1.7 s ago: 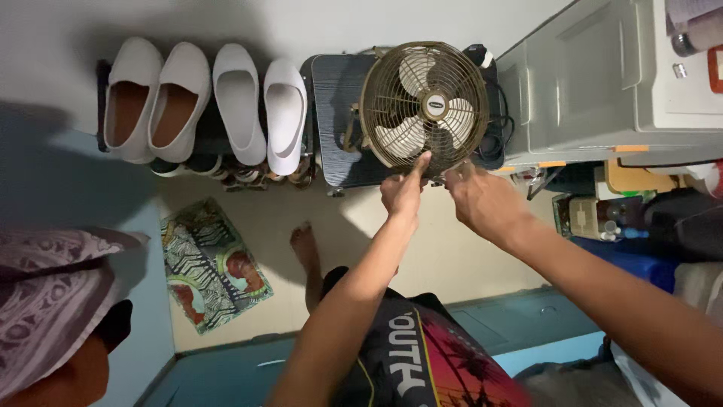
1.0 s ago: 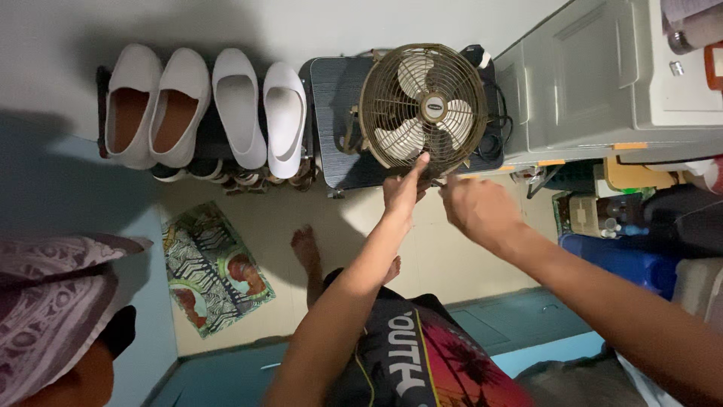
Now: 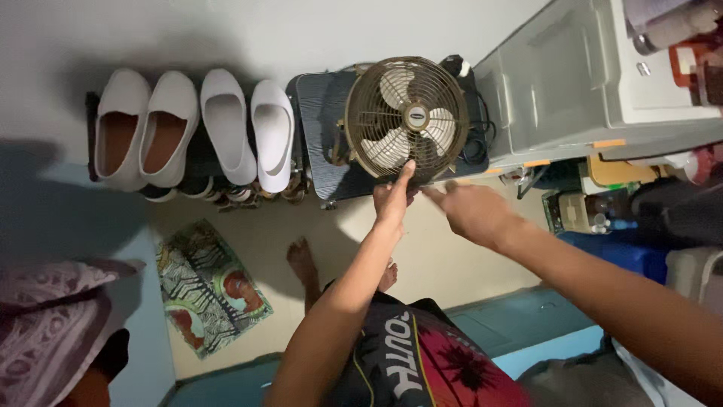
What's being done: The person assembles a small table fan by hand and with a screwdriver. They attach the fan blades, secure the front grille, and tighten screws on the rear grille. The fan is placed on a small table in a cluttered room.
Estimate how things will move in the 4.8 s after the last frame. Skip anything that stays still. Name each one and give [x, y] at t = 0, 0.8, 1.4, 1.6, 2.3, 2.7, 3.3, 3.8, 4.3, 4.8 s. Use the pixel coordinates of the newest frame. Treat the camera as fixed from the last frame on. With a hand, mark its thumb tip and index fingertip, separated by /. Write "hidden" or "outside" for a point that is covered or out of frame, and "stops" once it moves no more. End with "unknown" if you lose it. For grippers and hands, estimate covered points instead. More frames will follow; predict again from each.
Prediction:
black-handled screwdriver: [441, 196] [441, 193] [441, 189] [443, 186] [442, 188] [437, 188] [435, 189] [434, 190] [433, 193] [455, 198]
left hand: [411, 167]/[411, 178] [411, 167]/[412, 177] [412, 166]/[413, 176] [411, 166]/[412, 179] [410, 167]/[412, 183] [411, 166]/[412, 175] [409, 167]/[411, 172] [411, 167]/[413, 176] [410, 169]/[411, 177] [423, 192]/[423, 189]
right hand: [450, 217]/[434, 195] [441, 205]/[433, 184] [437, 199]/[441, 189] [433, 188]/[444, 178] [437, 187]/[443, 182] [434, 198]/[435, 189] [431, 189]/[435, 185] [429, 191]/[441, 192] [436, 197]/[440, 196] [456, 205]/[453, 195]

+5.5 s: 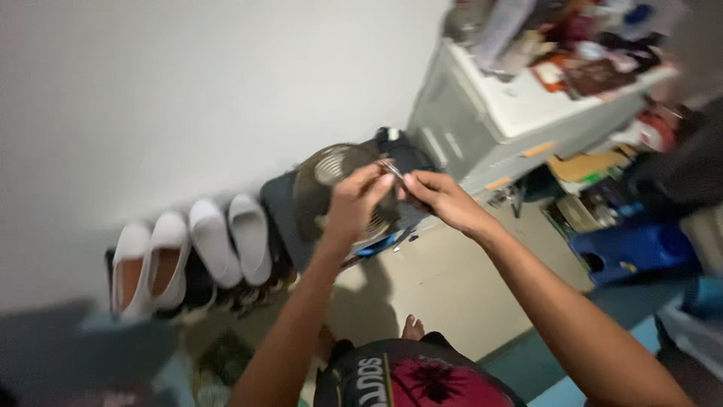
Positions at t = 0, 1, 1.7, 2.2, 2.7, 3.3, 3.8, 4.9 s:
black-handled screwdriver: [409, 189] [490, 128] [506, 117] [498, 117] [503, 106] [536, 106] stops
small screwdriver bit: [384, 164] [506, 79] [504, 108] [499, 112] [507, 105] stops
left hand: [386, 183]/[388, 171] [511, 72]/[520, 89] [503, 109]/[500, 105] [495, 115]/[495, 112] [486, 106]/[485, 102] [325, 186]/[298, 159] [334, 191]/[302, 183] [328, 190]/[303, 188]
right hand: [407, 179]/[403, 201] [516, 98]/[504, 107] [530, 101]/[522, 84] [517, 102]/[513, 91] [516, 85]/[514, 75] [358, 149]/[352, 126] [326, 171]/[335, 145] [330, 180]/[347, 145]

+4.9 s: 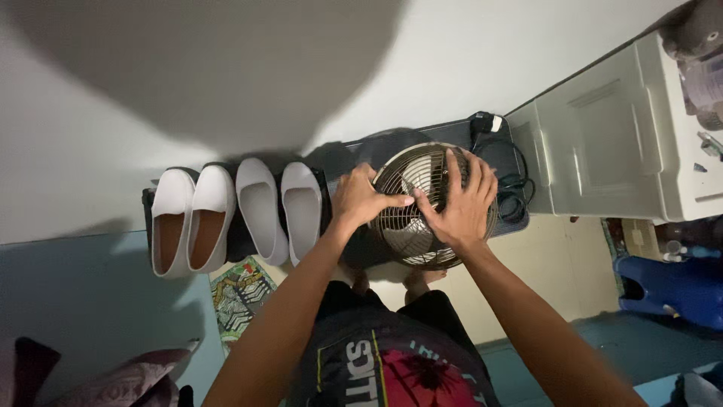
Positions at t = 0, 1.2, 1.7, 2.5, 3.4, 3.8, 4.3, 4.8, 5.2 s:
left hand: [410, 203]/[375, 182] [433, 215]/[454, 146] [433, 223]/[455, 147] [430, 204]/[441, 143] [428, 205]/[450, 147] [433, 198]/[425, 134] [403, 234]/[370, 237] [406, 237]/[376, 245] [407, 241]/[388, 245]
right hand: [416, 193]/[451, 153] [474, 186]/[487, 163] [473, 194]/[481, 162] [473, 248]/[482, 248] [468, 233]/[471, 255] [452, 194]/[459, 167] [423, 207]/[423, 170] stops

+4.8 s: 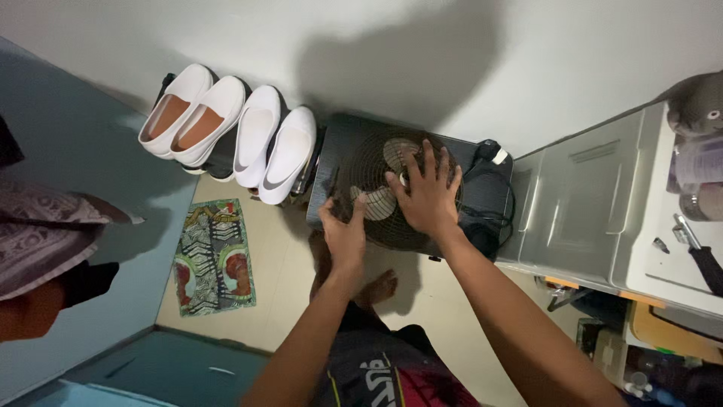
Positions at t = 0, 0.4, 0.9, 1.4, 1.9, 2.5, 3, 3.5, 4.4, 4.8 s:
small bronze metal table fan: [395, 190] [396, 189] [402, 189] [399, 193] [397, 200] [421, 180] [567, 58] [674, 118] [583, 74] [543, 93]
left hand: [362, 198]/[336, 201] [361, 199]/[345, 203] [361, 204]/[319, 159] [352, 229]/[349, 166] [357, 218]/[339, 156] [365, 178]/[360, 130] outside outside/[680, 36] outside [450, 15]/[466, 33]
right hand: [390, 178]/[406, 149] [389, 179]/[406, 149] [434, 193]/[477, 175] [415, 241]/[456, 196] [403, 242]/[472, 206] [438, 222]/[480, 208] [650, 142]/[616, 127] outside/[637, 112] outside/[672, 148] [649, 122]/[685, 158]

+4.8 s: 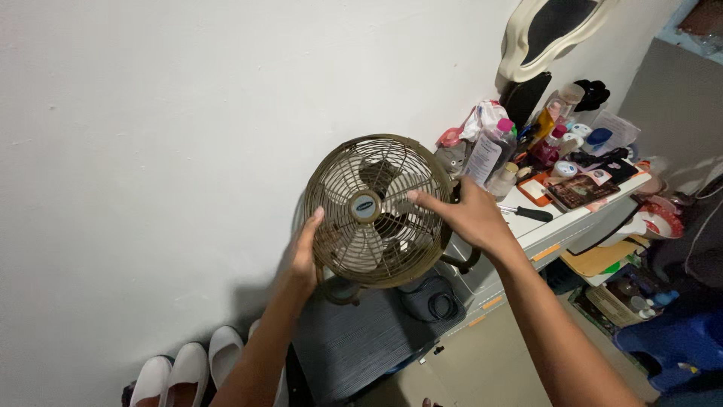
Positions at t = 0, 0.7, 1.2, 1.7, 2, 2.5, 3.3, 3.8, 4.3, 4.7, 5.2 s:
small bronze metal table fan: [378, 211] [369, 291] [362, 306] [354, 292] [352, 292] [357, 298] [368, 289] stops
black-handled screwdriver: [526, 213] [526, 213] [526, 213] [526, 213] [526, 213] [526, 213] [524, 213] [550, 203] [546, 211] [531, 209] outside
left hand: [317, 214]/[328, 211] [347, 327]/[323, 275] [338, 342]/[313, 293] [341, 320]/[318, 283] [339, 310]/[307, 287] [343, 303]/[312, 279] [503, 223]/[504, 215] [488, 220]/[496, 209] [499, 216]/[496, 208] [484, 232]/[479, 228] outside
right hand: [414, 198]/[448, 192] [416, 316]/[414, 266] [402, 325]/[390, 273] [387, 304]/[385, 260] [380, 293]/[384, 262] [410, 284]/[412, 265] [528, 219]/[522, 210] [553, 210]/[554, 202] [548, 216]/[545, 209] [532, 214]/[527, 208] outside

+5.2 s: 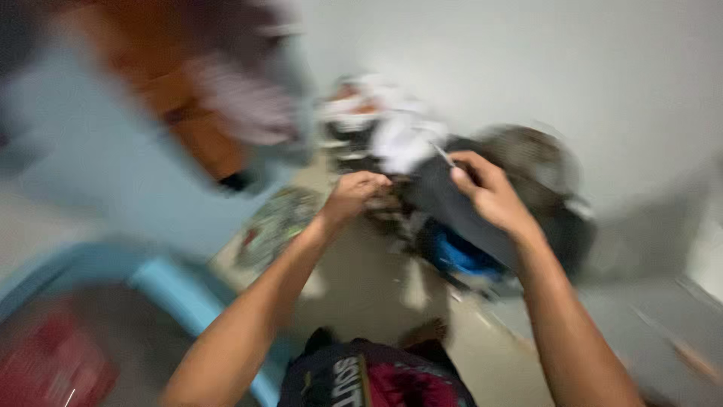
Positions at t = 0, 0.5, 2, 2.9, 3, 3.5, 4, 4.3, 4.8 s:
black-handled screwdriver: [461, 168] [179, 219] [57, 326] hidden hidden hidden hidden hidden [34, 328]
small screwdriver bit: hidden hidden hidden hidden hidden [36, 404] [22, 399] outside [34, 400]
small chrome socket: hidden hidden hidden [24, 377] [17, 377] [30, 373] [42, 369] [32, 360] [30, 356]
left hand: [382, 177]/[388, 185] [108, 309]/[131, 304] [54, 389]/[72, 379] [30, 381]/[53, 371] [32, 386]/[47, 375] [34, 401]/[28, 402] [22, 396]/[19, 399] [6, 404]/outside [26, 401]/outside
right hand: [453, 173]/[447, 161] [174, 232]/[173, 227] [83, 322]/[74, 331] [24, 373]/[16, 377] [21, 371]/[16, 375] [50, 356]/[46, 358] [49, 363]/[42, 367] [35, 354]/[32, 355] [54, 305]/[57, 302]

